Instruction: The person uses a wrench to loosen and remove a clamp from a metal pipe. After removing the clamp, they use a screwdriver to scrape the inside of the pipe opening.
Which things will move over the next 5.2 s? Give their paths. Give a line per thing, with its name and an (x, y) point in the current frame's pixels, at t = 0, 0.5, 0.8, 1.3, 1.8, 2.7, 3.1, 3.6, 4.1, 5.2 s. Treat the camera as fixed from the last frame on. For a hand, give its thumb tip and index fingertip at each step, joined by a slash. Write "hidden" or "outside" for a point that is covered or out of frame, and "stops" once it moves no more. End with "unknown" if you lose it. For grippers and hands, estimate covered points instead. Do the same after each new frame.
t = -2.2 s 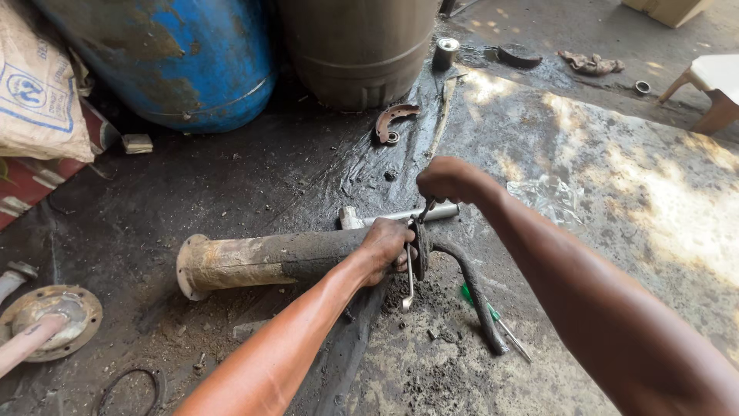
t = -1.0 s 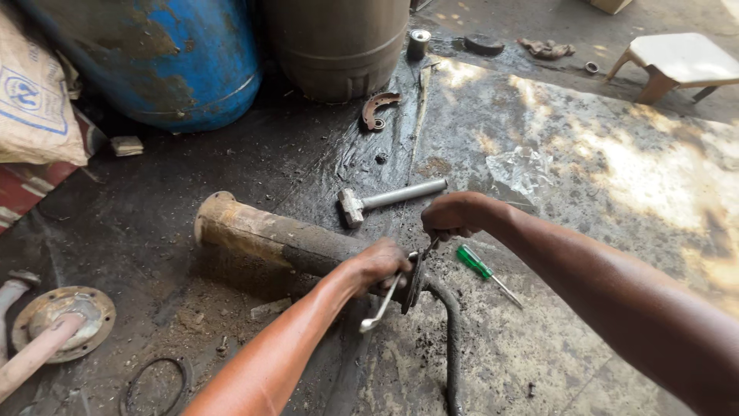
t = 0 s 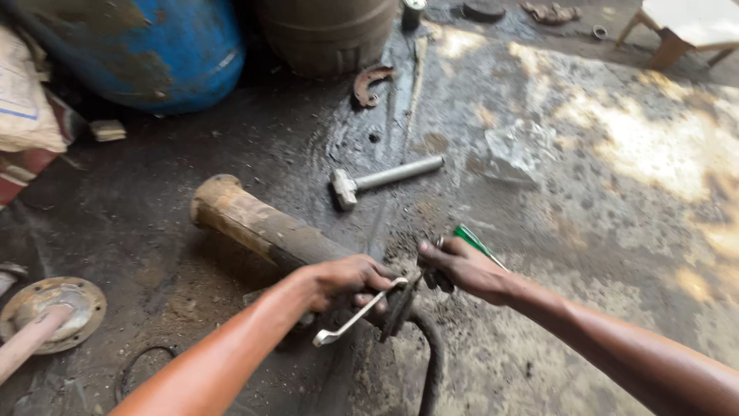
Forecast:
rusty flanged metal pipe with curved tube: (300, 245) (311, 235) stops
long silver ring wrench: (363, 311) (317, 273) (302, 239) (359, 215) (420, 213) (397, 208) (412, 213) (420, 213) (423, 214) (414, 211)
short open-end wrench: (427, 265) (438, 215) (437, 222) (434, 239) (438, 248) (424, 242) (426, 246) (437, 251) (427, 261) (422, 250)
left hand: (389, 285)/(405, 284) (328, 269)/(347, 253) (302, 217)/(319, 240) (350, 185)/(374, 196) (414, 188)/(415, 216) (393, 180)/(402, 204) (410, 193)/(413, 215) (420, 186)/(414, 215) (424, 187)/(416, 214) (412, 181)/(410, 207)
right hand: (422, 244)/(429, 274) (436, 193)/(429, 219) (434, 204)/(428, 228) (433, 216)/(430, 241) (441, 226)/(438, 251) (422, 225)/(419, 254) (424, 232)/(426, 264) (439, 228)/(434, 251) (422, 244)/(431, 280) (430, 228)/(432, 245)

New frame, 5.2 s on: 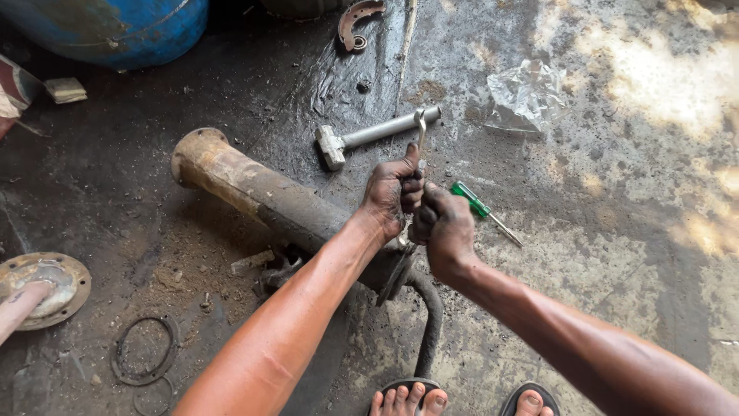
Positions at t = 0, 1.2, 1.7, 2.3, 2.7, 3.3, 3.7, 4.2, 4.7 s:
short open-end wrench: (421, 222) (395, 281) (441, 231) (431, 218) (432, 219) (416, 228) (395, 282) (408, 290) (431, 222)
left hand: (411, 142)/(409, 172) (426, 143)/(415, 170) (424, 149)/(419, 170) (422, 142)/(416, 167) (421, 143)/(418, 167) (416, 140)/(414, 165) (420, 142)/(412, 167) stops
right hand: (432, 196)/(434, 217) (375, 294)/(403, 298) (449, 218)/(460, 240) (449, 185)/(461, 206) (452, 189)/(460, 208) (424, 200)/(432, 227) (377, 283)/(400, 291) (404, 295)/(414, 307) (451, 189)/(460, 209)

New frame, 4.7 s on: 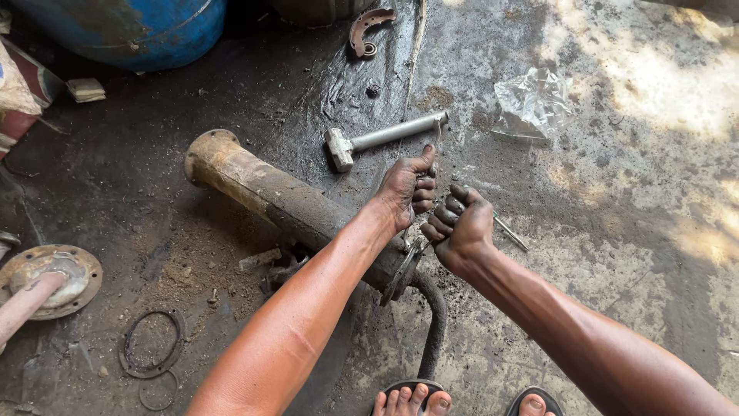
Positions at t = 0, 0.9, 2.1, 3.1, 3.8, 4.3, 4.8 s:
short open-end wrench: (439, 222) (404, 278) (413, 292) (438, 220) (423, 231) (432, 237) (444, 259)
right hand: (459, 190)/(468, 209) (390, 284)/(413, 299) (399, 315)/(426, 313) (451, 184)/(466, 207) (428, 212)/(427, 239) (431, 233)/(443, 256) (447, 263)/(442, 258)

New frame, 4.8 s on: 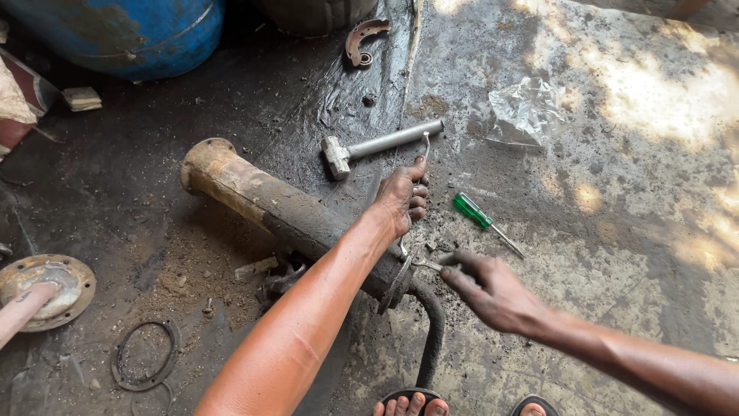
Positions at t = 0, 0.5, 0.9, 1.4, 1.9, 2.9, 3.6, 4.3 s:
long silver ring wrench: (416, 195) (415, 193) (414, 195) (398, 187) (408, 202) (404, 202) (386, 187) (402, 200)
short open-end wrench: (441, 268) (438, 276) (438, 278) (439, 282) (443, 271) (442, 268) (444, 269) (436, 285)
left hand: (423, 156)/(421, 179) (423, 159)/(422, 178) (422, 158)/(419, 181) (408, 142)/(416, 165) (401, 172)/(411, 203) (398, 183)/(409, 213) (378, 149)/(397, 176) (405, 164)/(419, 178)
right hand: (444, 271)/(440, 267) (443, 291)/(440, 285) (441, 286)/(438, 285) (439, 295)/(443, 298) (462, 273)/(451, 282) (448, 265)/(449, 281) (454, 264)/(448, 283) (432, 290)/(448, 307)

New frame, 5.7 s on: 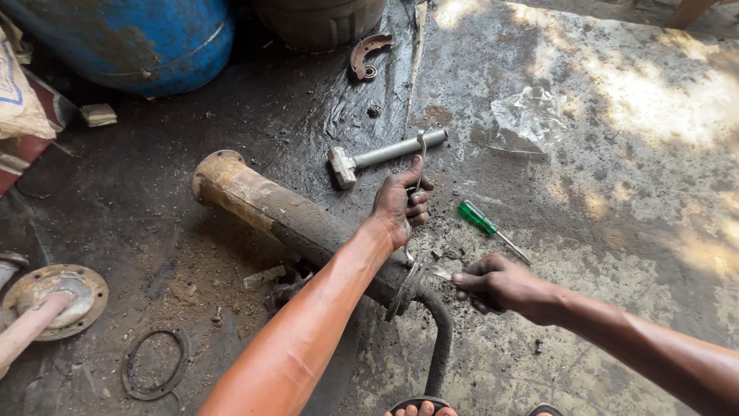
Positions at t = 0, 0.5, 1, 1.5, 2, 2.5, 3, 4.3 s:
long silver ring wrench: (413, 198) (416, 196) (429, 197) (423, 204) (413, 208) (402, 194) (426, 198) (422, 200)
short open-end wrench: (455, 280) (447, 274) (450, 274) (447, 279) (446, 284) (448, 269) (449, 274) (441, 255)
left hand: (415, 155)/(424, 186) (419, 157)/(426, 186) (430, 164)/(432, 195) (433, 168)/(437, 191) (413, 171)/(424, 192) (392, 163)/(414, 192) (426, 164)/(441, 194) (431, 166)/(440, 190)
right hand: (457, 277)/(465, 300) (455, 279)/(456, 293) (450, 273)/(461, 296) (440, 282)/(461, 299) (442, 287)/(461, 304) (459, 265)/(459, 281) (442, 276)/(455, 294) (442, 268)/(431, 263)

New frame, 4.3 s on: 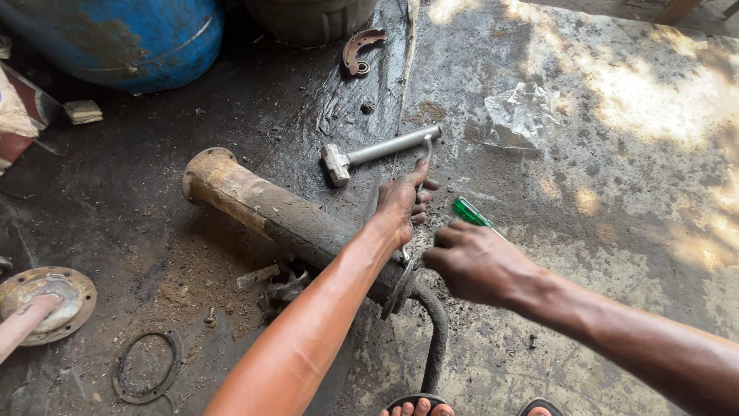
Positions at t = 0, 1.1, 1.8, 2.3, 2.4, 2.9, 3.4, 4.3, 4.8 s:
short open-end wrench: (435, 254) (441, 240) (431, 259) (439, 242) (444, 237) (441, 228) (438, 251) (420, 283) (445, 244)
left hand: (424, 163)/(434, 188) (404, 158)/(425, 183) (436, 170)/(444, 189) (413, 160)/(431, 184) (410, 158)/(430, 186) (428, 162)/(444, 187) (417, 167)/(429, 187) (431, 164)/(440, 186) (400, 171)/(420, 199)
right hand: (437, 268)/(425, 263) (454, 229)/(444, 230) (422, 255)/(418, 260) (455, 229)/(446, 227) (450, 233)/(440, 232) (438, 226)/(426, 232) (443, 250)/(433, 258) (426, 288)/(413, 279) (450, 239)/(457, 221)

